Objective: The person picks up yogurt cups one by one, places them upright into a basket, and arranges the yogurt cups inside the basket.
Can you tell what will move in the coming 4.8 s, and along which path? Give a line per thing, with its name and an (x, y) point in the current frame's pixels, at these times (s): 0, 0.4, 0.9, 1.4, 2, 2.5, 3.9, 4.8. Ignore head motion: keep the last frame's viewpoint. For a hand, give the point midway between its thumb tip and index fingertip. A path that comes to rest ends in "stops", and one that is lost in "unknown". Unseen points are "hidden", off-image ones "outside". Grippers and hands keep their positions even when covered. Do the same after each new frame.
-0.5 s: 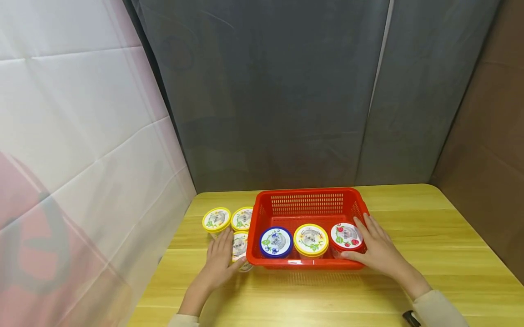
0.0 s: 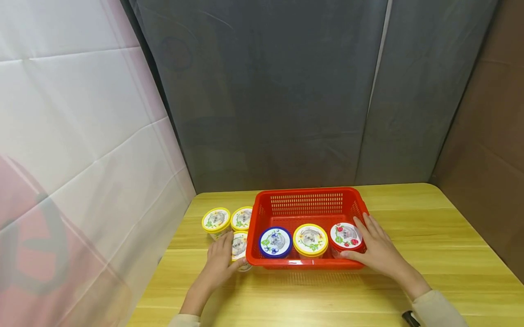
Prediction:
yellow-lidded yogurt cup: (238, 250) (235, 250) (229, 249) (226, 239) (226, 224) (230, 216) (254, 199) (270, 199)
left hand: (229, 243) (223, 244) (216, 243) (212, 232) (212, 218) (217, 209) (242, 191) (258, 192)

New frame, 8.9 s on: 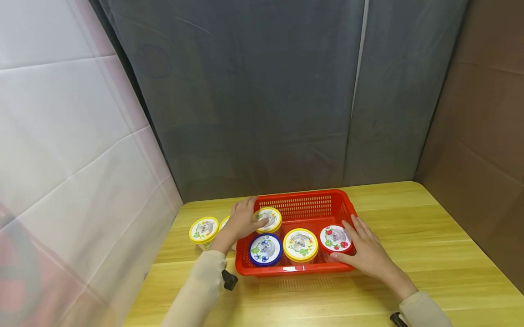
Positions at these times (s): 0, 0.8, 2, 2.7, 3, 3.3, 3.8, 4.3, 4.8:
yellow-lidded yogurt cup: (205, 233) (205, 233) (207, 233) (207, 233) (205, 233) (204, 227) (202, 216) (210, 210) (222, 204)
left hand: (251, 208) (207, 211) (193, 228) (194, 228) (192, 227) (190, 222) (190, 211) (196, 204) (209, 198)

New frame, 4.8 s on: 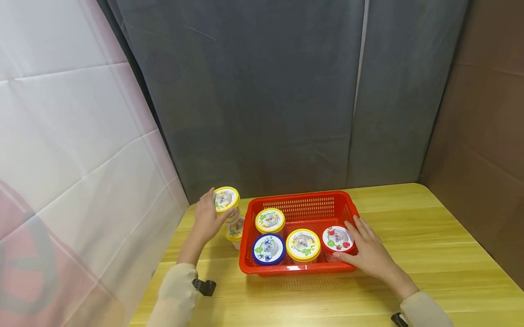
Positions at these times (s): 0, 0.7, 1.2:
yellow-lidded yogurt cup: (226, 203) (248, 200) hidden
left hand: (214, 198) (235, 194) unknown

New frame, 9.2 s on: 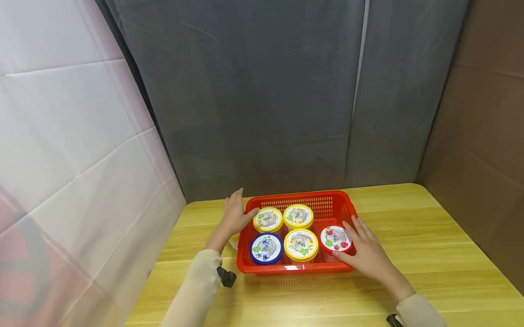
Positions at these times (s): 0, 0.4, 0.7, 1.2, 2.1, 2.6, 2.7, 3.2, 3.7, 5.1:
yellow-lidded yogurt cup: (234, 236) (234, 236) (234, 236) (234, 236) (234, 229) (234, 229) (235, 229) (230, 231) (222, 237) (220, 208)
left hand: (239, 199) (226, 207) (221, 211) (220, 214) (221, 223) (223, 225) (223, 225) (217, 227) (207, 231) (204, 202)

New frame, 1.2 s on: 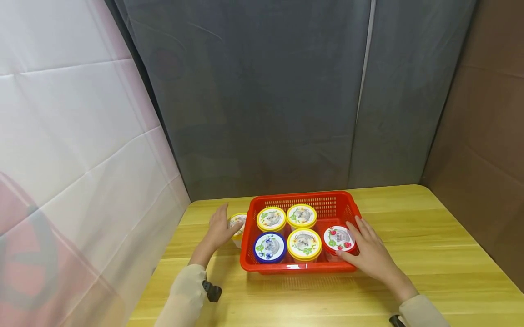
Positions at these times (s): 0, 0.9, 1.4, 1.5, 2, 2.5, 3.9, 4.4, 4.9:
yellow-lidded yogurt cup: (237, 228) (238, 228) (238, 227) (238, 227) (233, 230) (226, 235) (225, 206) (239, 201) (256, 199)
left hand: (224, 213) (224, 222) (226, 224) (226, 224) (221, 225) (211, 229) (209, 200) (223, 195) (241, 192)

